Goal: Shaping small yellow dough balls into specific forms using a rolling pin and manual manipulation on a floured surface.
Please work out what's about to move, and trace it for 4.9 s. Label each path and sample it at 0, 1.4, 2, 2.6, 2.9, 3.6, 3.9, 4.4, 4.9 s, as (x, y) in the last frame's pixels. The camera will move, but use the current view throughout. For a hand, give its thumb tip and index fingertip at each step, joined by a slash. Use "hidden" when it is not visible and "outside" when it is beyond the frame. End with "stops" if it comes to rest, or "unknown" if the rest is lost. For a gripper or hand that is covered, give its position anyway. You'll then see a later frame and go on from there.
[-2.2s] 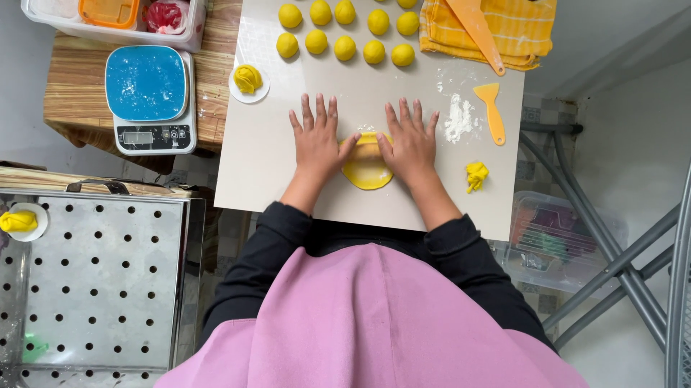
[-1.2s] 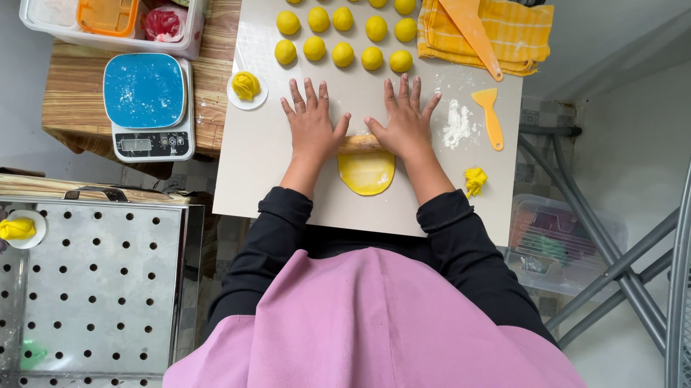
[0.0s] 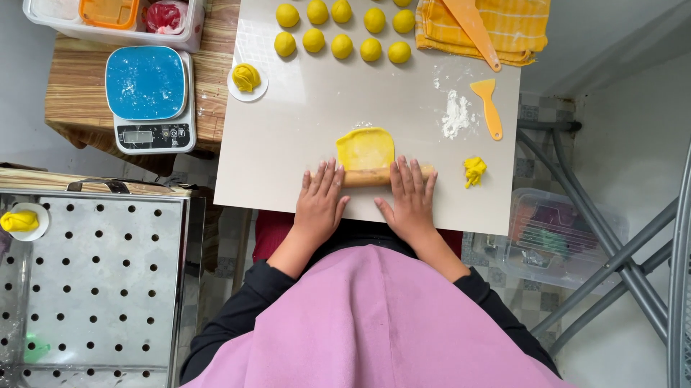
wooden rolling pin: (373, 177) (363, 140) (395, 143) (479, 134) (484, 136) (484, 135) (410, 127) (384, 120) (367, 109)
flat yellow dough disc: (366, 155) (365, 159) (365, 159) (368, 158) (367, 158) (372, 166) (378, 179) (384, 192) (384, 139)
left hand: (349, 197)/(343, 167) (351, 120)/(329, 90) (318, 139)/(322, 123) (370, 134)/(368, 132) (371, 133)/(367, 129) (375, 157)/(377, 148) (378, 180)/(378, 173) (390, 184)/(389, 176) (377, 144)/(376, 138)
right hand: (375, 199)/(392, 164) (365, 119)/(387, 76) (405, 154)/(419, 131) (454, 149)/(479, 125) (455, 150)/(476, 125) (454, 148)/(472, 124) (411, 142)/(426, 117) (394, 129)/(403, 111) (396, 143)/(400, 136)

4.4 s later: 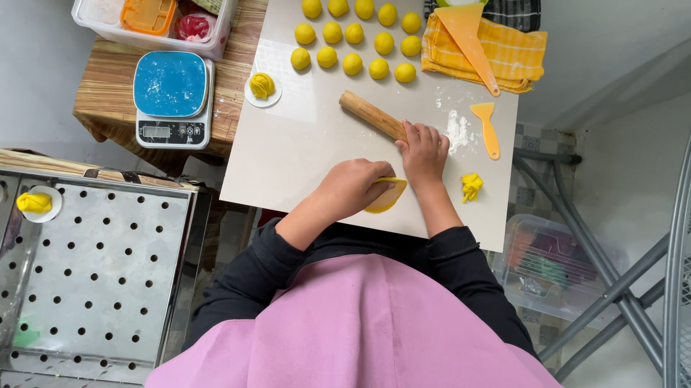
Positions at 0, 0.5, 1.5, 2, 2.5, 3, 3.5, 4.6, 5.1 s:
wooden rolling pin: (384, 123) (387, 102) stops
flat yellow dough disc: (381, 193) (385, 147) (371, 164) (371, 164) (365, 173) (362, 165) stops
left hand: (388, 185)/(387, 179) (378, 149)/(377, 144) (350, 167)/(345, 145) (348, 156)/(341, 133) (330, 149)/(331, 132) (358, 171)/(351, 143) (356, 170)/(355, 154) (341, 172)/(327, 148) (336, 167)/(327, 146)
right hand: (396, 140)/(405, 124) (396, 151)/(401, 145) (420, 142)/(451, 122) (356, 202)/(369, 158) (348, 215)/(352, 169) (421, 153)/(457, 139) (424, 135)/(454, 120) (349, 212)/(354, 166) (341, 232)/(340, 182)

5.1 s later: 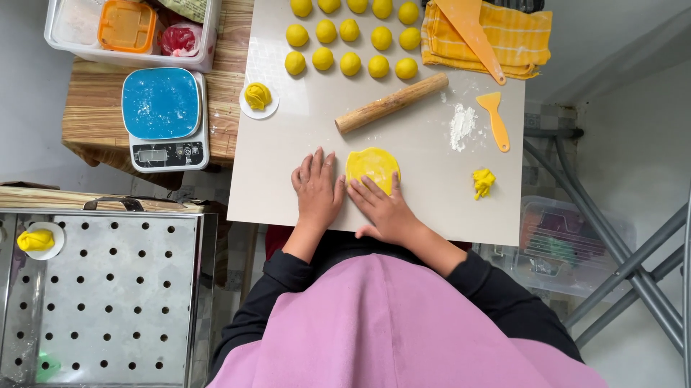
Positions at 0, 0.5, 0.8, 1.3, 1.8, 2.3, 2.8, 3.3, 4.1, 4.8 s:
left hand: (343, 177)/(332, 156) (363, 192)/(350, 160) (363, 189)/(349, 158) (367, 188)/(348, 158) (355, 183)/(353, 156) (354, 185)/(352, 157) (363, 184)/(354, 153) (372, 183)/(363, 153) (324, 168)/(323, 136) (322, 166)/(323, 135)
right hand: (355, 242)/(348, 191) (430, 148)/(462, 128) (433, 139)/(463, 122) (366, 221)/(376, 177) (355, 220)/(354, 175) (358, 221)/(362, 173) (434, 144)/(465, 118) (428, 139)/(456, 114) (348, 206)/(346, 159) (373, 205)/(374, 159)

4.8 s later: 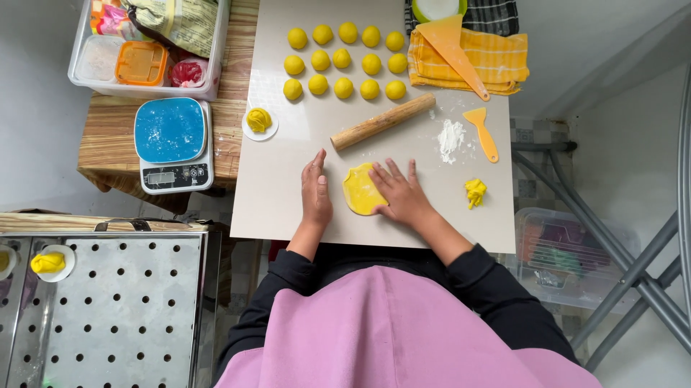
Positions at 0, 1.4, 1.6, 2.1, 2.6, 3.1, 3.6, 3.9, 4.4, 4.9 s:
left hand: (320, 180)/(321, 151) (356, 184)/(348, 163) (361, 187)/(356, 169) (360, 189)/(358, 169) (368, 191)/(357, 170) (368, 189)/(357, 165) (365, 187)/(352, 170) stops
right hand: (371, 216)/(370, 173) (375, 195)/(388, 166) (377, 190)/(386, 167) (377, 183)/(381, 166) (372, 188)/(377, 165) (370, 190)/(376, 163) (372, 189)/(380, 163) (401, 169)/(426, 147) (420, 153)/(449, 138) (354, 200)/(369, 167)

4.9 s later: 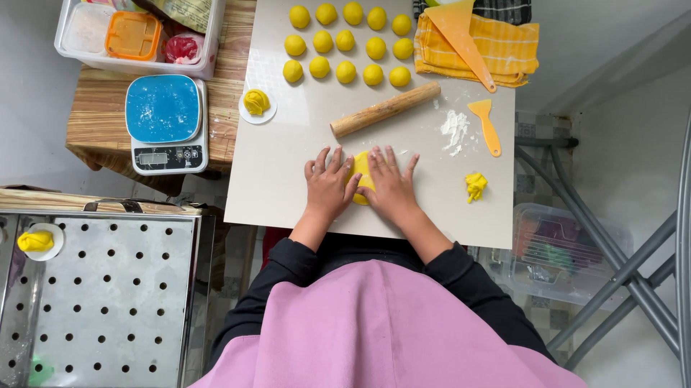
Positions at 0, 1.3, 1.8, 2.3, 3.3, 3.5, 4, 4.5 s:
left hand: (360, 174)/(352, 159) (343, 169)/(343, 150) (354, 173)/(349, 158) (363, 179)/(352, 156) (376, 180)/(365, 151) (376, 180)/(365, 152) (375, 181)/(364, 155) (379, 188)/(370, 154)
right hand: (353, 189)/(369, 156) (342, 211)/(344, 168) (343, 202)/(346, 164) (356, 181)/(367, 151) (363, 170)/(370, 152) (362, 171)/(368, 152) (363, 171)/(371, 151) (366, 171)/(377, 151)

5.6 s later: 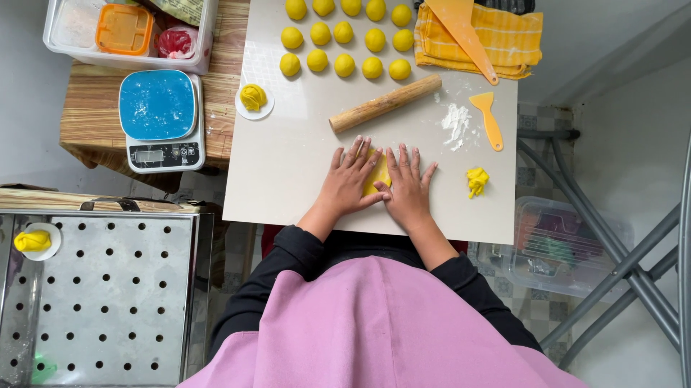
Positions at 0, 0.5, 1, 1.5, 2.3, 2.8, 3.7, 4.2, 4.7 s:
flat yellow dough disc: (373, 175) (373, 175) (373, 175) (373, 175) (370, 176) (370, 179) (375, 161) stops
left hand: (389, 200)/(380, 152) (390, 202)/(382, 153) (387, 195)/(370, 148) (387, 195)/(373, 149) (373, 163)/(375, 146) (371, 158)/(371, 154) (354, 155)/(350, 133) (353, 152)/(355, 139) (380, 167)/(368, 139)
right hand: (371, 184)/(388, 151) (368, 186)/(388, 152) (373, 197)/(368, 160) (371, 196)/(371, 158) (381, 175)/(392, 146) (388, 173)/(396, 148) (385, 148)/(390, 132) (353, 183)/(362, 145) (371, 173)/(372, 141)

